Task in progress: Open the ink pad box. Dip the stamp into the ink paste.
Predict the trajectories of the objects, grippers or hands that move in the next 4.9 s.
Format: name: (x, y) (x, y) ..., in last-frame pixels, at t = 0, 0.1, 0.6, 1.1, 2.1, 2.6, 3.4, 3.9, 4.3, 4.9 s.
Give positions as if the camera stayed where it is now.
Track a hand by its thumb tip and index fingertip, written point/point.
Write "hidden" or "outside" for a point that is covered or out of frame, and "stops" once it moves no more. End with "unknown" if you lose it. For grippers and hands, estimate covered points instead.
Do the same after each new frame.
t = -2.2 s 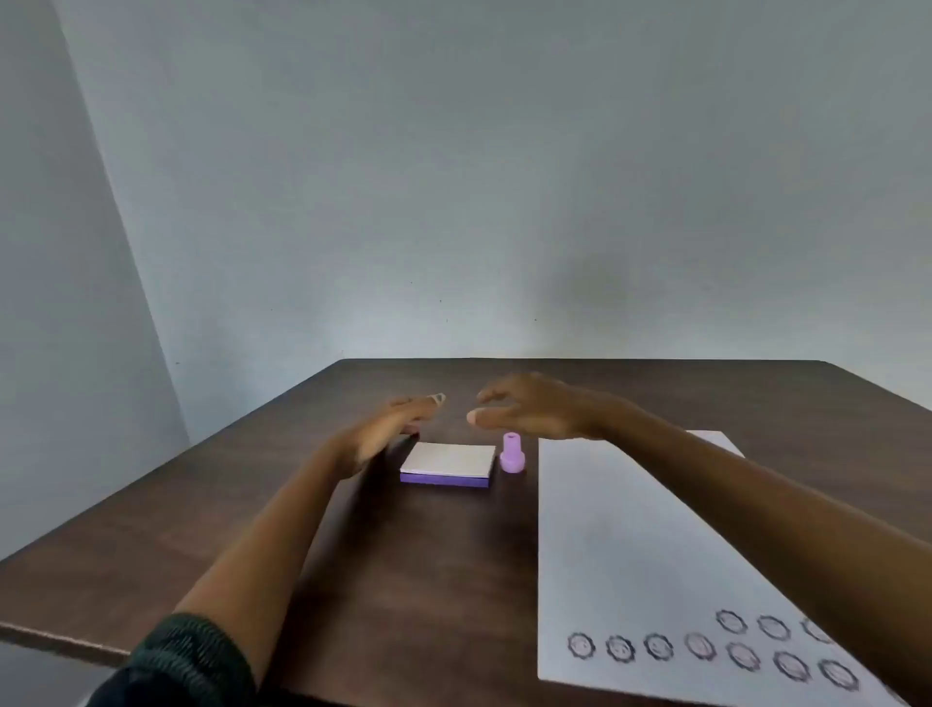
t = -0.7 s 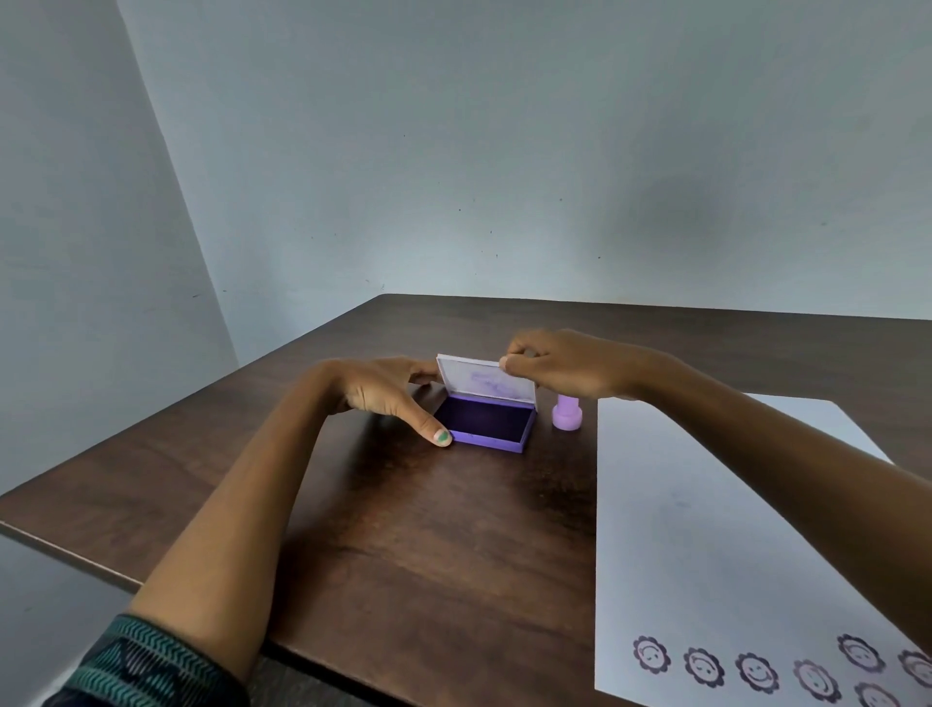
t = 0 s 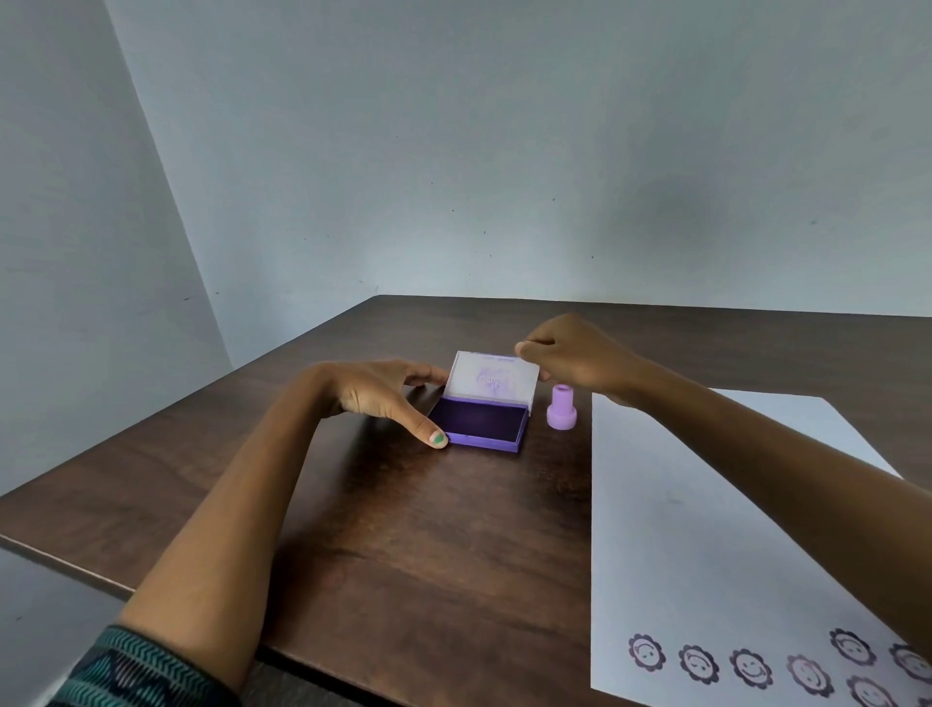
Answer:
small pink stamp: (562, 408) (562, 408) (562, 408) (562, 408) (561, 356) (565, 352) (566, 336) (587, 332) (573, 344) (484, 390)
stamp cap with yellow smiley: (562, 424) (562, 424) (562, 424) (562, 424) (544, 355) (548, 351) (539, 335) (568, 424) (565, 431) (565, 431)
left hand: (445, 444)/(466, 393) (445, 444)/(465, 395) (442, 444)/(457, 377) (461, 430)/(470, 362) (555, 372)/(547, 343) (561, 361)/(555, 343) (541, 340)/(545, 339) (584, 421)/(572, 408) (501, 366)/(489, 349) (431, 433)/(438, 395)
right hand: (526, 349)/(554, 363) (521, 347)/(558, 359) (506, 342)/(516, 363) (517, 376)/(533, 385) (570, 360)/(547, 348) (571, 359)/(557, 339) (565, 345)/(559, 323) (579, 340)/(576, 318) (570, 348)/(564, 329) (489, 396)/(469, 373)

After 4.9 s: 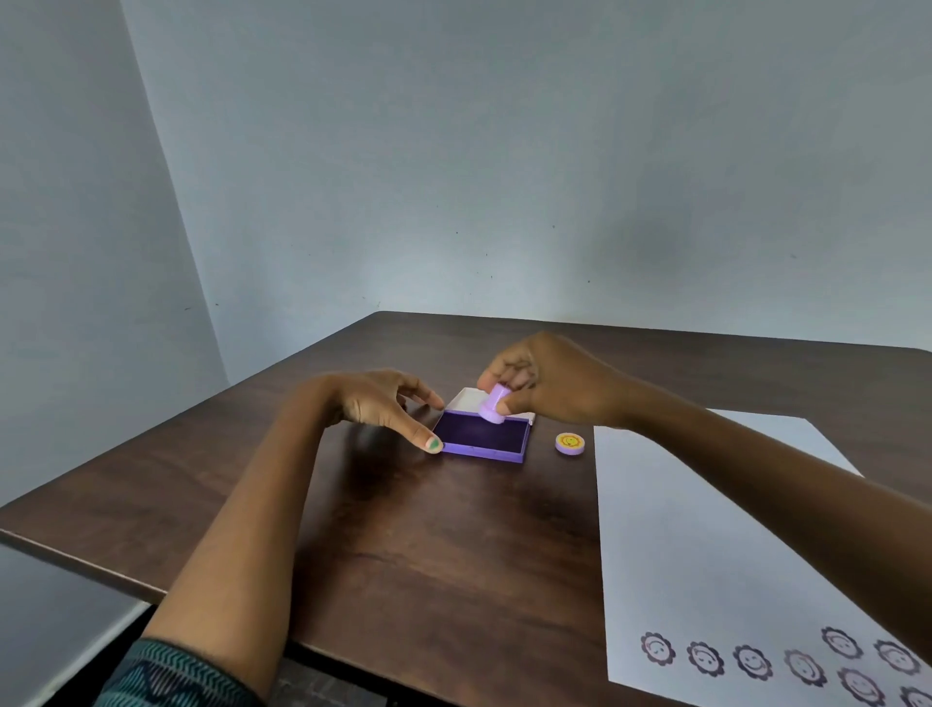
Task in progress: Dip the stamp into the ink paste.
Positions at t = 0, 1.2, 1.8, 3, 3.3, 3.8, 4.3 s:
small pink stamp: (495, 404) (453, 411) stops
right hand: (499, 410)/(480, 388) (450, 411)/(440, 395) (453, 408)/(444, 396) (455, 414)/(448, 399) (457, 409)/(454, 416) (453, 410)/(448, 401) (461, 409)/(457, 417)

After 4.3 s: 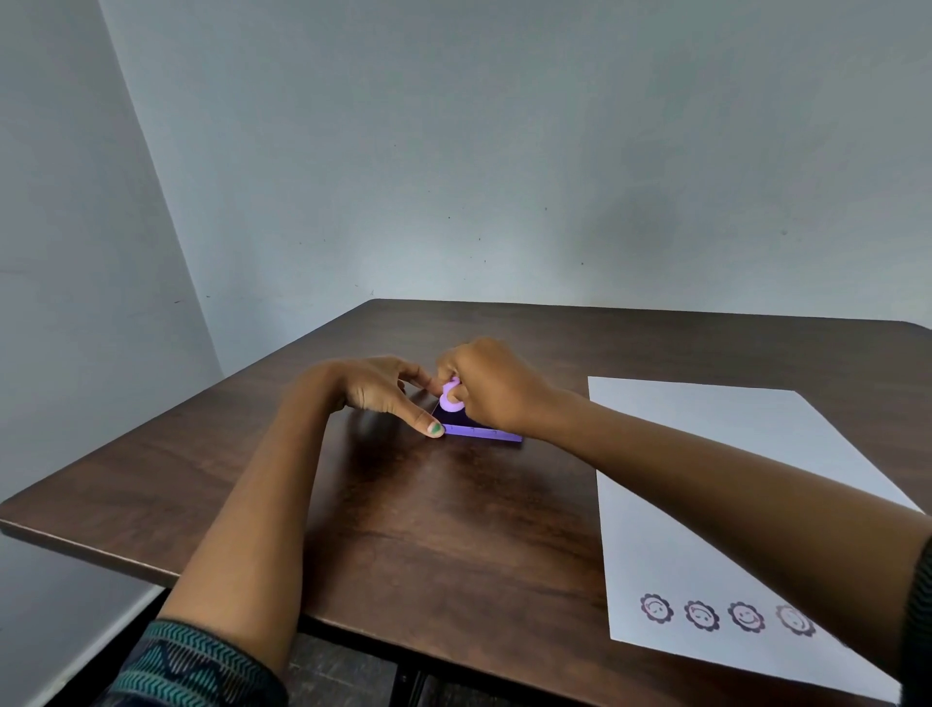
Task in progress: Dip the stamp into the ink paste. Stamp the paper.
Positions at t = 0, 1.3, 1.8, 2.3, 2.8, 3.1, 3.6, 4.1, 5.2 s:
small pink stamp: (450, 396) (735, 388) (753, 520) (761, 548) (765, 554) (762, 562) (757, 563) (751, 558) (740, 543)
left hand: (442, 431)/(446, 396) (691, 507)/(673, 425) (649, 528)/(652, 440) stops
right hand: (459, 391)/(456, 399) (769, 394)/(729, 365) (766, 525)/(717, 488) (786, 561)/(716, 516) (787, 571)/(722, 525) (771, 577)/(728, 537) (754, 583)/(721, 539) (747, 586)/(715, 540) (749, 566)/(713, 523)

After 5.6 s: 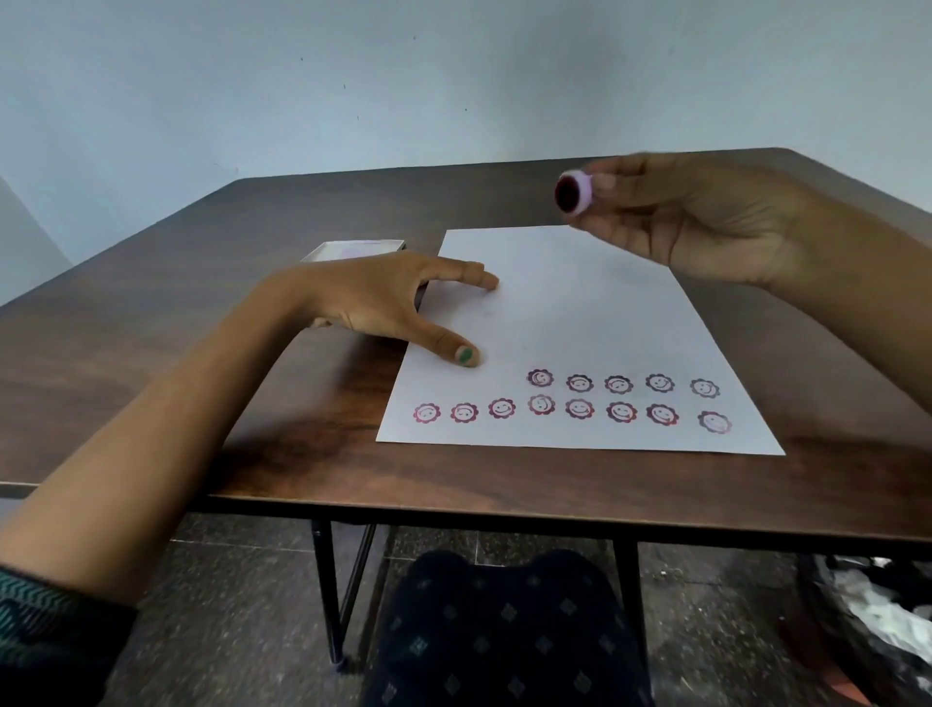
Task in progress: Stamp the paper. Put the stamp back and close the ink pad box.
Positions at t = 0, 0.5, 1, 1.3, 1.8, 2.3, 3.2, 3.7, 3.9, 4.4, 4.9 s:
small pink stamp: (575, 192) (538, 199) (478, 176) (497, 169) (486, 183) (496, 168) (495, 162) (490, 174) (493, 184) (489, 188) (411, 222)
stamp cap with yellow smiley: hidden hidden (415, 276) (415, 276) (418, 272) (463, 165) (478, 176) (477, 179) (480, 189) (478, 193) (418, 238)
left hand: (474, 359)/(507, 283) (467, 274)/(473, 251) (423, 207)/(421, 193) (422, 260)/(428, 241) (425, 283)/(426, 272) (450, 168)/(471, 141) (474, 189)/(483, 165) (468, 187)/(480, 167) (472, 202)/(485, 177) (469, 202)/(479, 173) (365, 187)/(372, 177)
right hand: (601, 184)/(574, 174) (562, 192)/(544, 184) (492, 175)/(489, 171) (508, 169)/(508, 166) (497, 178)/(499, 175) (503, 168)/(507, 166) (497, 164)/(509, 158) (486, 184)/(498, 168) (487, 192)/(496, 176) (488, 192)/(489, 183) (426, 221)/(410, 206)

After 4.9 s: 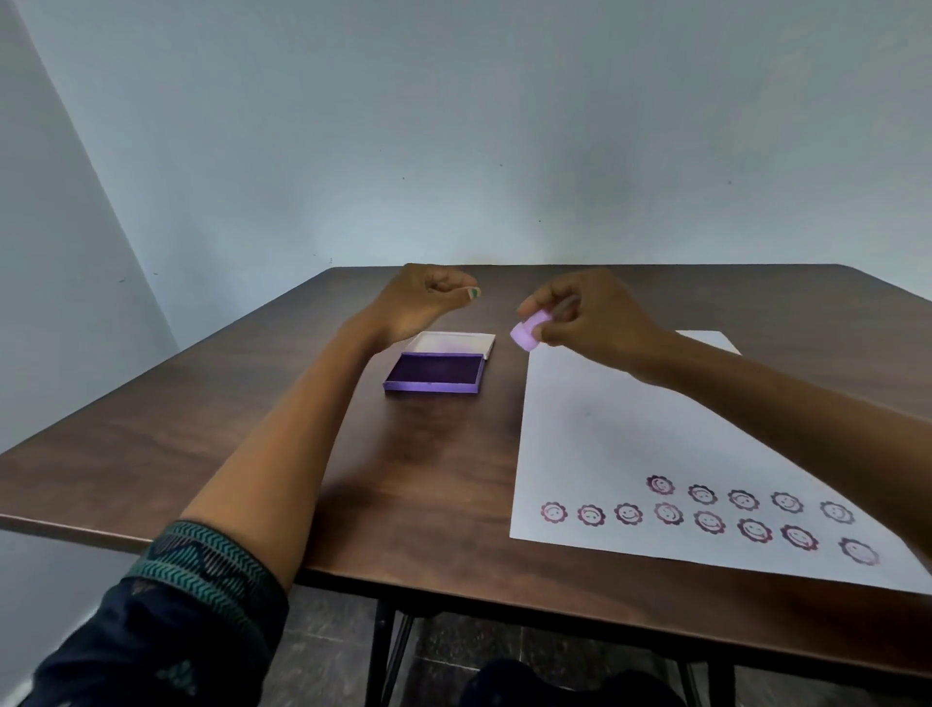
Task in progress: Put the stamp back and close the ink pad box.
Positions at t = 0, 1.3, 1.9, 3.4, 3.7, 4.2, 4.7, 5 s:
small pink stamp: (532, 329) (519, 351) stops
stamp cap with yellow smiley: (521, 338) (517, 356) stops
left hand: (477, 292)/(480, 283) (404, 396)/(402, 329) (406, 396)/(405, 330) (404, 384)/(418, 353) (401, 387)/(419, 353) (405, 386)/(423, 349) (411, 383)/(426, 347) (414, 391)/(431, 334)
right hand: (535, 326)/(520, 312) (479, 328)/(483, 329) (475, 311)/(476, 322) (441, 391)/(438, 346) (438, 389)/(436, 351) (432, 390)/(440, 354) (442, 382)/(449, 360) (450, 365)/(455, 364)

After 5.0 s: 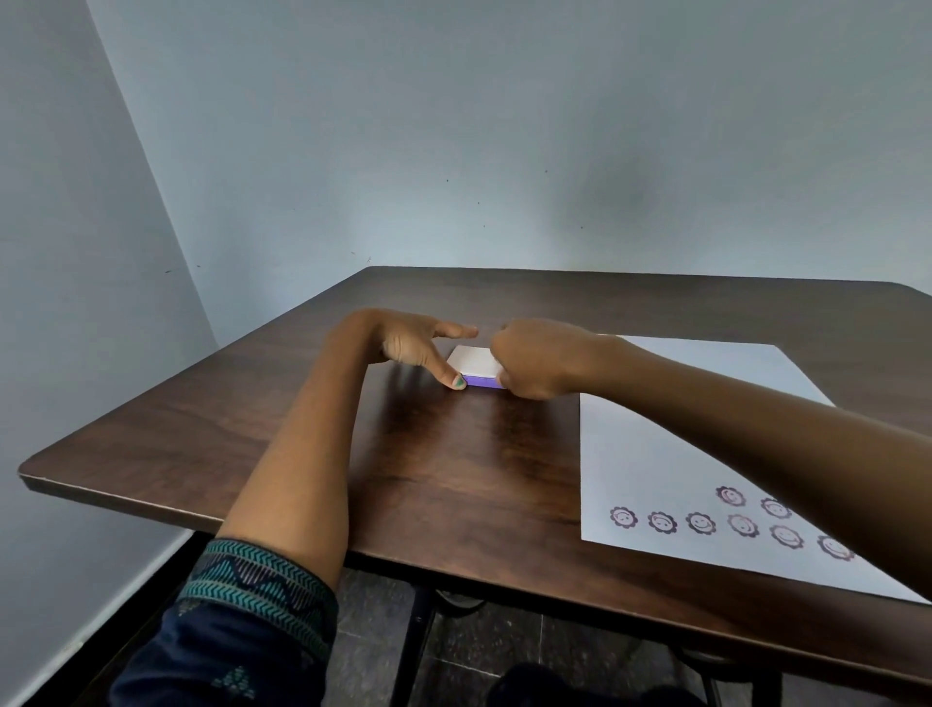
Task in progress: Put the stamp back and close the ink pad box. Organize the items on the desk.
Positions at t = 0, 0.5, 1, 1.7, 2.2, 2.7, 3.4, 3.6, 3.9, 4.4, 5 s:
purple ink pad box with white lid: (481, 366) (501, 367) (501, 367) (501, 367) (501, 367) (506, 357) (514, 355) (515, 352) (515, 347) (522, 339) (523, 325)
small pink stamp: (568, 355) (568, 355) (568, 355) (568, 355) (568, 355) (568, 355) (568, 355) (569, 351) (583, 362) (597, 352) (604, 329)
white paper sheet with stamp prints: (711, 459) (711, 459) (711, 459) (711, 459) (711, 459) (758, 443) (771, 437) stops
left hand: (465, 390)/(479, 335) (526, 319)/(520, 299) (541, 253)/(539, 223) (541, 306)/(518, 278) (533, 365)/(508, 314) (537, 368)/(517, 319) (545, 375)/(524, 327) (545, 374)/(526, 327) (546, 374)/(526, 327) (553, 376)/(531, 325) (571, 334)/(550, 300)
right hand: (504, 366)/(507, 365) (517, 331)/(529, 314) (552, 258)/(557, 234) (594, 270)/(592, 262) (595, 353)/(601, 323) (638, 406)/(644, 344) (604, 350)/(595, 319) (571, 330)/(556, 322) (582, 340)/(576, 352) (593, 344)/(586, 350) (616, 315)/(613, 301)

